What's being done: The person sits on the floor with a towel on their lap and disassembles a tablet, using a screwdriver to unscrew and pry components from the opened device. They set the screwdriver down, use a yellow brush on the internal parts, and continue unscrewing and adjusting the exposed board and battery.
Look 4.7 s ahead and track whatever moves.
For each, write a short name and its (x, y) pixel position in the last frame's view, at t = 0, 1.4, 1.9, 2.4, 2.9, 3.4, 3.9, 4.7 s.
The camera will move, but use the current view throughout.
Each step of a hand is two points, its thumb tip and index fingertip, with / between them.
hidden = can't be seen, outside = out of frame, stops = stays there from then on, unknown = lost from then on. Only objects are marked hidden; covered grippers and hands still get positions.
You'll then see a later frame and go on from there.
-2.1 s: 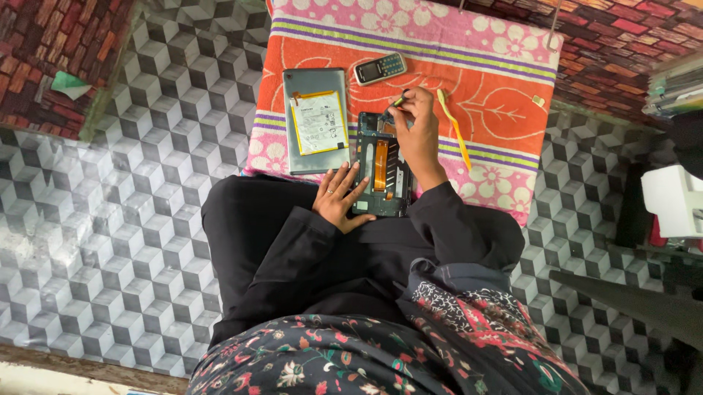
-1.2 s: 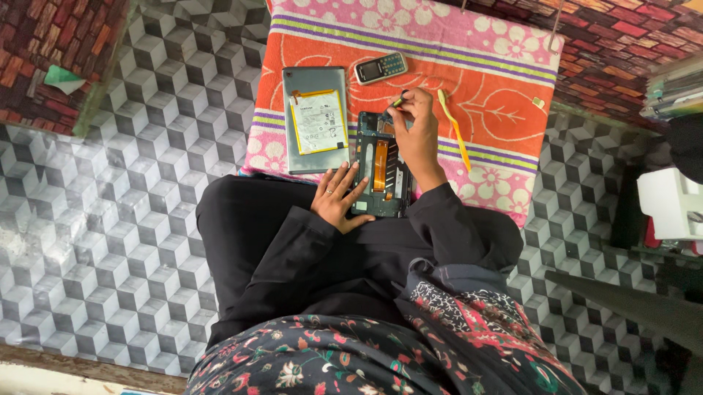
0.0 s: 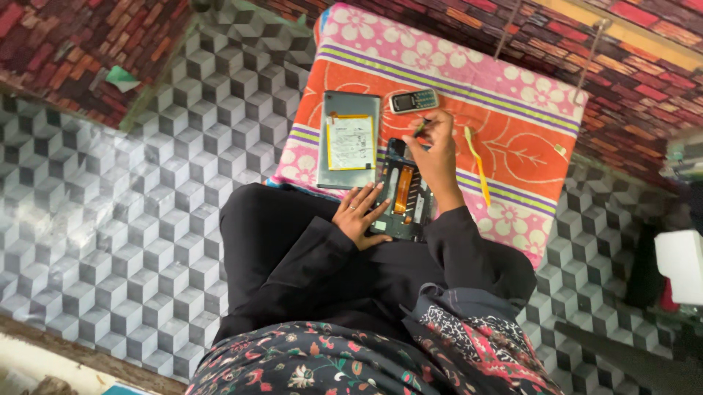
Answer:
black and yellow screwdriver: (418, 131) (420, 128) (412, 127) (419, 131) (424, 135) (434, 133) (435, 130) (425, 134)
left hand: (397, 237)/(397, 192) (413, 218)/(411, 174) (417, 248)/(415, 185) (414, 249)/(415, 192) stops
right hand: (406, 131)/(427, 111) (413, 131)/(433, 112) (404, 133)/(418, 114) (415, 134)/(432, 116) (419, 137)/(439, 120) (432, 133)/(459, 117) (433, 132)/(462, 116) (419, 140)/(440, 123)

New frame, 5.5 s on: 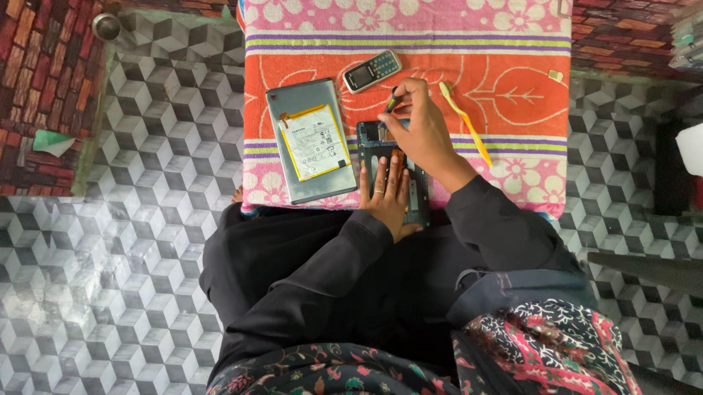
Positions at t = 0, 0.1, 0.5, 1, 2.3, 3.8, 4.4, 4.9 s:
black and yellow screwdriver: (390, 106) (391, 107) (389, 107) (388, 106) (397, 97) (384, 111) (438, 91) (376, 119)
right hand: (382, 115)/(399, 92) (381, 116)/(400, 92) (383, 116)/(397, 92) (379, 115)/(395, 91) (393, 100)/(411, 70) (378, 131)/(383, 130) (430, 114)/(436, 111) (370, 137)/(373, 136)

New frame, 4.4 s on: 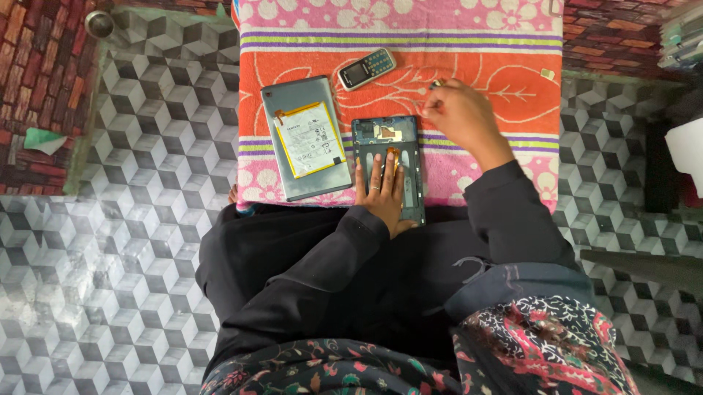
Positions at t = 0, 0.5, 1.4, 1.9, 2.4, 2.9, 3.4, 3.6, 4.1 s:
black and yellow screwdriver: (433, 90) (371, 118) stops
right hand: (425, 113)/(431, 109) (366, 135)/(368, 134) (368, 132)/(371, 133) (369, 133)/(372, 132) (370, 133)/(373, 131) (368, 131)/(371, 129) (369, 133)/(372, 133) (369, 136)/(371, 133) (368, 141)/(370, 132)

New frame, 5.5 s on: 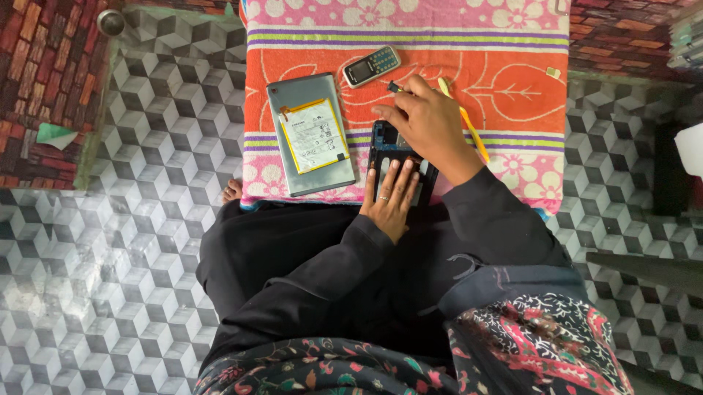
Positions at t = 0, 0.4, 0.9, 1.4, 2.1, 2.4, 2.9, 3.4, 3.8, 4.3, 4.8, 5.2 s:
black and yellow screwdriver: (400, 92) (393, 91) (409, 101) (420, 92) (416, 90) (410, 90) (412, 87) (412, 87) (413, 88) (413, 88) (415, 89) (405, 101)
left hand: (410, 222)/(415, 171) (410, 208)/(415, 164) (407, 236)/(410, 166) (405, 238)/(407, 169) unknown
right hand: (375, 111)/(400, 111) (381, 105)/(387, 105) (409, 99)/(412, 60) (418, 89)/(427, 57) (410, 71)/(423, 32) (402, 70)/(410, 35) (408, 69)/(416, 38) (409, 71)/(418, 40) (411, 74)/(420, 44) (408, 71)/(416, 41) (409, 71)/(417, 38) (397, 84)/(400, 52)

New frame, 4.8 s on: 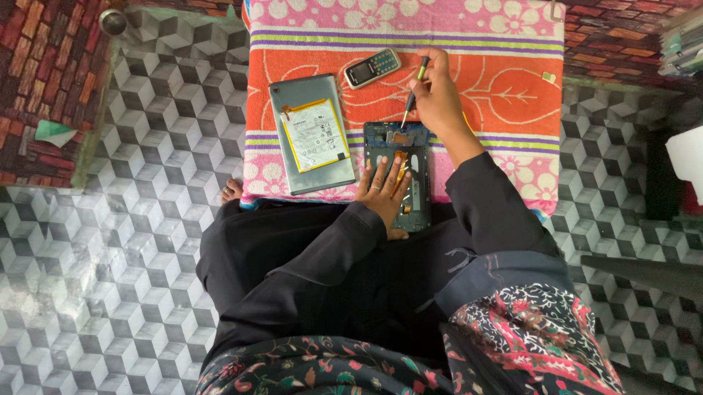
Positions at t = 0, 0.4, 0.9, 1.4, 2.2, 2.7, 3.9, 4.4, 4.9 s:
black and yellow screwdriver: (414, 92) (404, 103) (414, 95) (411, 95) (407, 97) (408, 100) (409, 123) (394, 130) (375, 133)
blue circuit board: (398, 137) (402, 138) (402, 139) (402, 139) (398, 139) (400, 138) (392, 143) (370, 125) (343, 135)
right hand: (408, 74)/(417, 42) (396, 87)/(399, 55) (407, 79)/(417, 49) (404, 80)/(415, 53) (398, 116)/(397, 114) (394, 121)/(402, 120) (395, 143)/(404, 134) (371, 108)/(373, 113) (359, 126)/(348, 117)

